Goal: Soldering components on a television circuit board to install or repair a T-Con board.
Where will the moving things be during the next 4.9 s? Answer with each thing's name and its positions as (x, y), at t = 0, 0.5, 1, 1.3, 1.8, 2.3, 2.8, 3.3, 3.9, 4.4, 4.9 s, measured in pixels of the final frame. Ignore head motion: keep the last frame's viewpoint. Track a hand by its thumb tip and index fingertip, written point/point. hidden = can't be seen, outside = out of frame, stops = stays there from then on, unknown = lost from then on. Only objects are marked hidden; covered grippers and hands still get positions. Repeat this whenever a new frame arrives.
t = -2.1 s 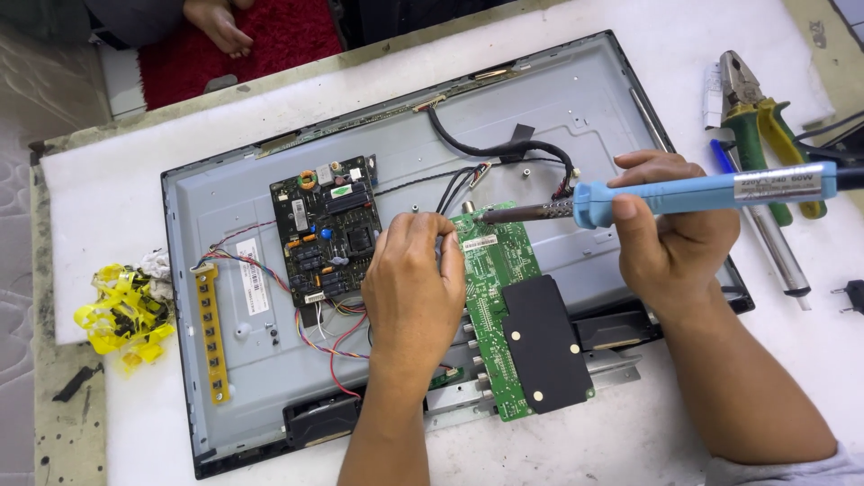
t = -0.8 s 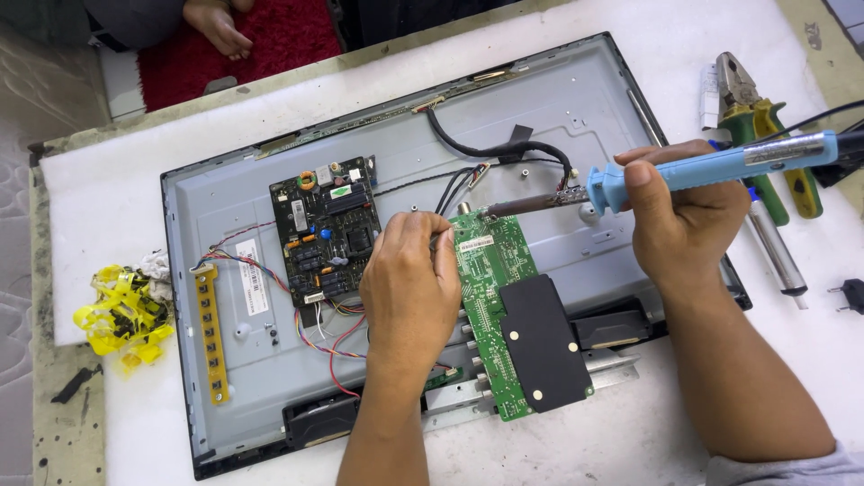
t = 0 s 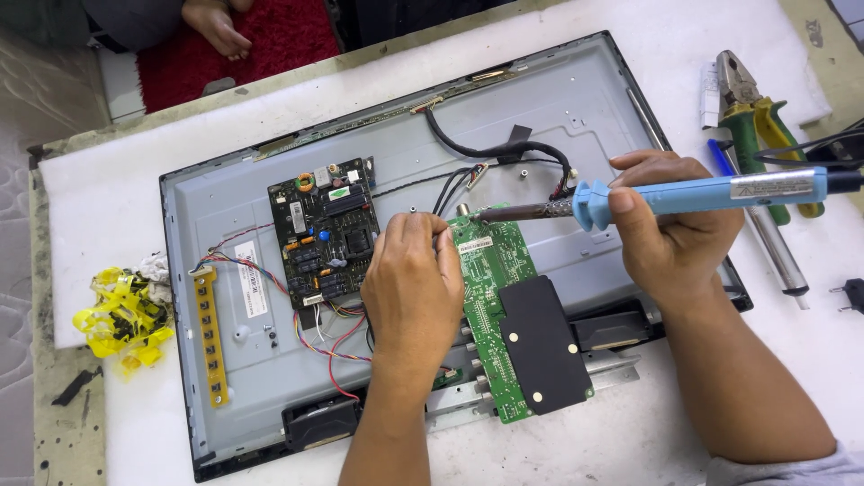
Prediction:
blue soldering iron: (661, 198) (676, 190) (681, 191) (680, 192) (686, 189) (710, 177) (704, 180) (699, 183) (698, 182) (691, 186) (682, 188)
thin solder wire: (459, 225) (466, 228) (470, 225) (474, 227) (480, 224) (495, 220) (488, 220) (486, 219) (483, 222) (480, 227) (471, 227)
left hand: (444, 236)/(443, 232) (450, 238)/(448, 234) (453, 234)/(450, 233) (458, 236)/(455, 237) (466, 235)/(461, 234) (477, 231)/(474, 233) (470, 231)/(467, 234) (468, 230)/(465, 230) (466, 233)/(461, 233) (462, 238)/(461, 238) (453, 235)/(451, 236)
right hand: (618, 188)/(618, 204) (639, 177)/(637, 194) (643, 175)/(641, 198) (638, 178)/(636, 201) (646, 173)/(644, 196) (680, 156)/(672, 185) (672, 160)/(662, 190) (664, 164)/(655, 192) (666, 163)/(656, 191) (660, 168)/(652, 191) (649, 174)/(640, 196)

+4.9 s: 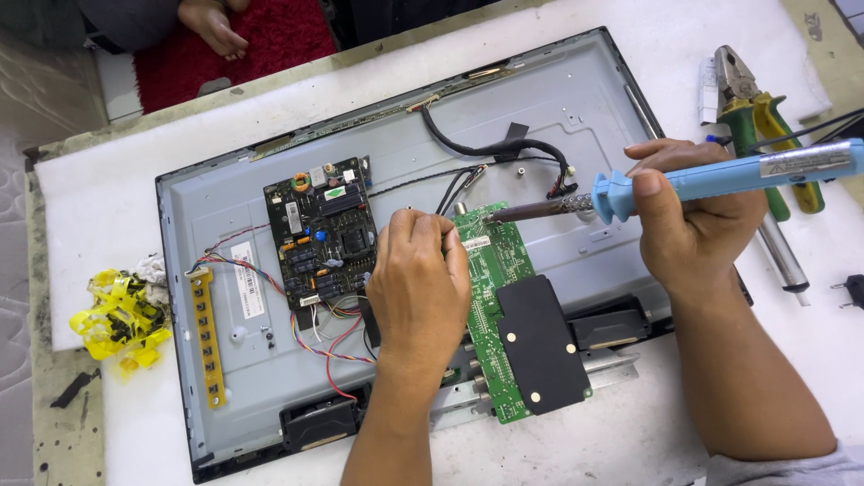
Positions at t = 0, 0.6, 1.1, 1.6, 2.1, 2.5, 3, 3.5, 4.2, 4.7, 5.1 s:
blue soldering iron: (679, 185) (692, 178) (719, 169) (728, 169) (719, 178) (718, 174) (729, 169) (727, 169) (735, 173) stops
thin solder wire: (467, 225) (469, 227) (492, 225) (502, 229) (500, 227) (501, 227) (505, 224) (505, 223) (506, 233) (511, 243) (510, 244)
left hand: (449, 234)/(447, 235) (450, 237)/(446, 237) (472, 236)/(469, 232) (485, 241)/(483, 240) (484, 238)/(480, 238) (485, 238)/(483, 238) (488, 236)/(485, 236) (489, 234)/(486, 233) (489, 243)/(485, 241) (491, 253)/(488, 252) (487, 253)/(483, 251)
right hand: (645, 171)/(637, 193) (657, 160)/(649, 188) (689, 145)/(676, 179) (698, 144)/(682, 177) (684, 159)/(678, 175) (687, 154)/(675, 170) (700, 147)/(686, 165) (696, 146)/(683, 167) (707, 152)/(690, 178) (707, 154)/(686, 182) (704, 154)/(683, 185)

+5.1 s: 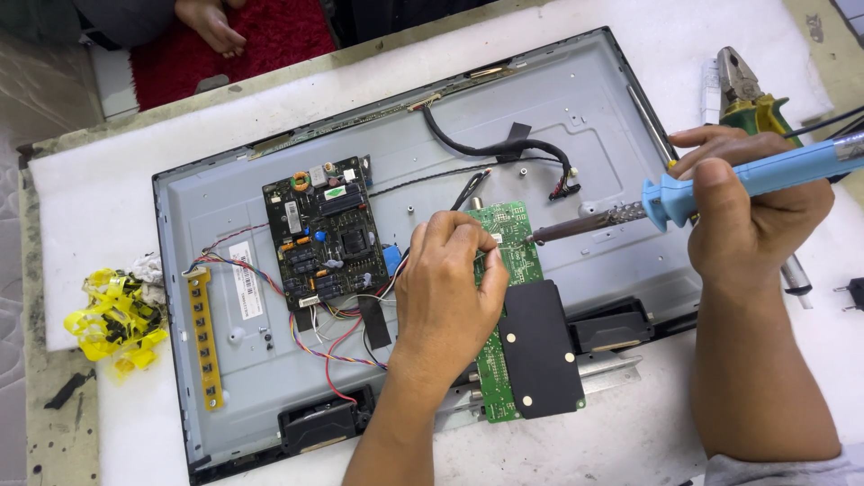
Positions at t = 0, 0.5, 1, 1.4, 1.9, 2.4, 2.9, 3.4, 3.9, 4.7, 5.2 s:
blue soldering iron: (738, 180) (749, 175) (723, 183) (734, 178) (747, 174) (757, 171) (750, 172) (760, 171) (760, 171) (755, 173) (747, 175)
thin solder wire: (513, 246) (512, 244) (505, 254) (510, 256) (518, 254) (522, 253) (520, 252) (522, 273) (529, 277) (525, 277) (523, 283)
left hand: (490, 255)/(486, 253) (489, 258)/(486, 255) (484, 266)/(481, 263) (484, 264)/(484, 263) (493, 263)/(495, 262) (502, 259)/(501, 257) (499, 260)/(497, 259) (499, 280)/(498, 284) (506, 283)/(505, 281) (501, 279)/(499, 286) (500, 284)/(497, 283)
right hand: (711, 156)/(689, 187) (722, 151)/(695, 182) (695, 162)/(680, 192) (704, 157)/(681, 189) (718, 151)/(694, 184) (728, 149)/(704, 180) (721, 152)/(698, 183) (730, 150)/(705, 184) (730, 150)/(707, 181) (724, 154)/(705, 187) (716, 157)/(695, 189)

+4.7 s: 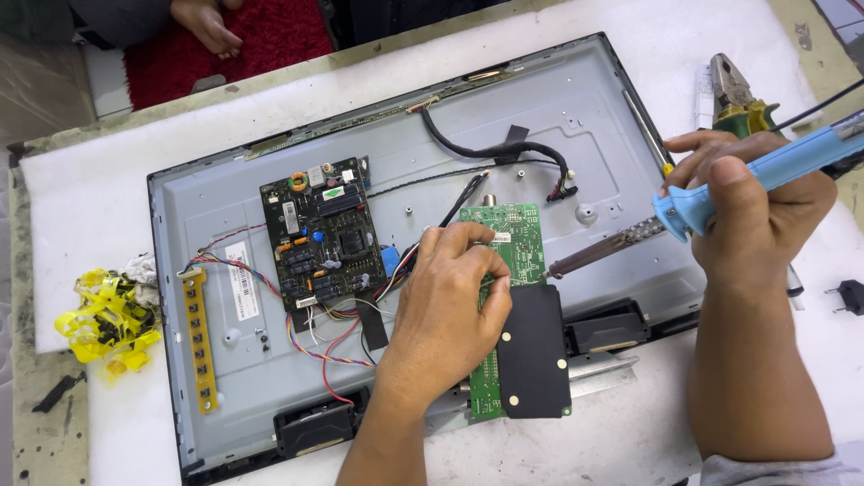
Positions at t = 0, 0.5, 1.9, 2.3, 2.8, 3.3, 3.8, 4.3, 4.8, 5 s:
blue soldering iron: (751, 177) (742, 179) (739, 178) (733, 182) (733, 182) (733, 182) (735, 178) (727, 167) (726, 157) (712, 162)
thin solder wire: (524, 279) (522, 285) (519, 285) (517, 284) (516, 283) (514, 284) (504, 268) (498, 265) stops
left hand: (500, 281)/(498, 287) (499, 286)/(496, 285) (493, 288)/(493, 291) (492, 293)/(491, 293) (493, 283)/(491, 282) (488, 290)/(488, 291) (478, 267)/(478, 271) (474, 272)/(473, 270) (473, 271)/(468, 278) (472, 272)/(469, 280)
right hand: (720, 158)/(702, 191) (712, 161)/(692, 193) (709, 160)/(685, 191) (706, 165)/(684, 192) (708, 167)/(685, 194) (708, 166)/(684, 194) (709, 161)/(683, 191) (699, 152)/(672, 179) (698, 140)/(666, 166) (683, 151)/(655, 180)

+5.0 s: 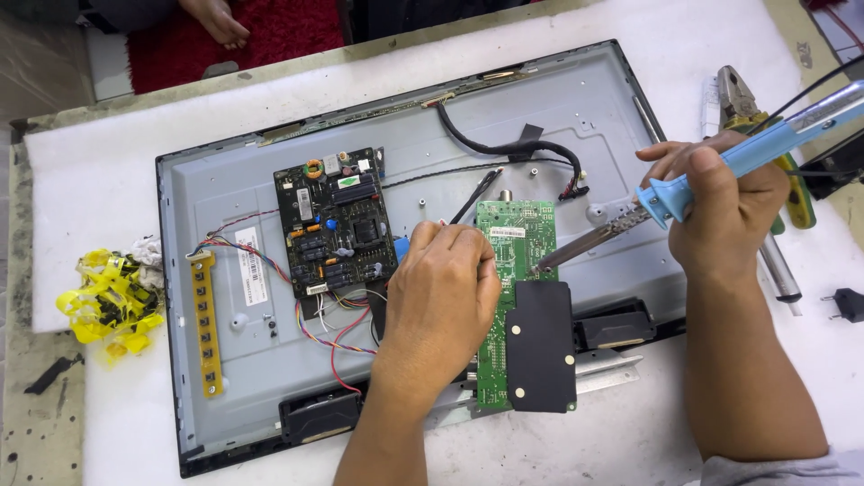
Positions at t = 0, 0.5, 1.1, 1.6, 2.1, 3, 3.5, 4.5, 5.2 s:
blue soldering iron: (726, 163) (727, 157) (725, 151) (724, 146) (724, 145) (722, 143) (718, 136) (713, 137) (687, 139)
thin solder wire: (509, 262) (510, 264) (510, 264) (511, 263) (509, 261) (511, 263) (512, 259) (501, 236) (482, 233)
left hand: (486, 264)/(482, 271) (484, 266)/(481, 273) (486, 265)/(482, 273) (487, 266)/(483, 275) (487, 265)/(483, 275) (485, 267)/(484, 274) (487, 266)/(483, 274) (481, 245)/(478, 245) (465, 236)/(461, 238)
right hand: (699, 151)/(668, 180) (701, 146)/(670, 178) (701, 137)/(668, 167) (704, 130)/(671, 161) (704, 127)/(673, 156) (701, 123)/(664, 160) (694, 120)/(654, 158) (692, 121)/(661, 146) (669, 121)/(636, 156)

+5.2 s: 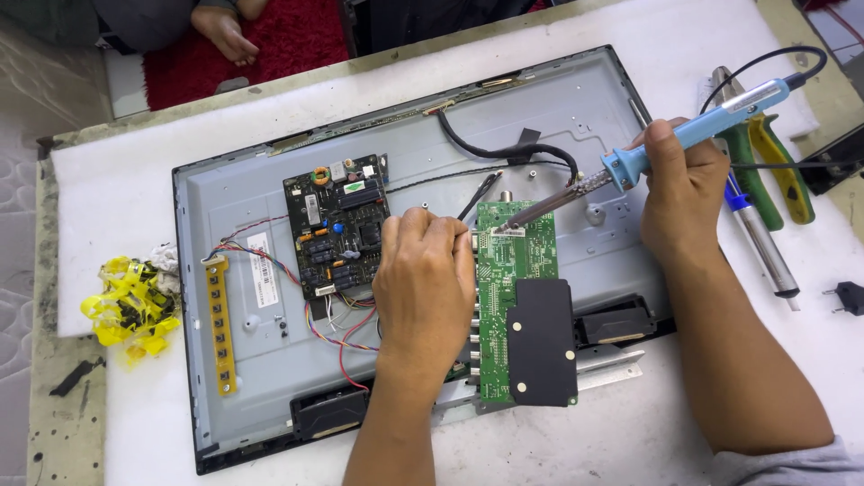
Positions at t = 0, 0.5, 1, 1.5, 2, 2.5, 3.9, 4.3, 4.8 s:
blue soldering iron: (678, 138) (646, 150) (654, 148) stops
thin solder wire: (482, 234) (472, 260) (472, 255) stops
left hand: (466, 237)/(462, 238) (457, 264)/(451, 273) (454, 256)/(448, 263) stops
right hand: (659, 122)/(630, 156) (622, 141)/(595, 169) (632, 137)/(607, 166) stops

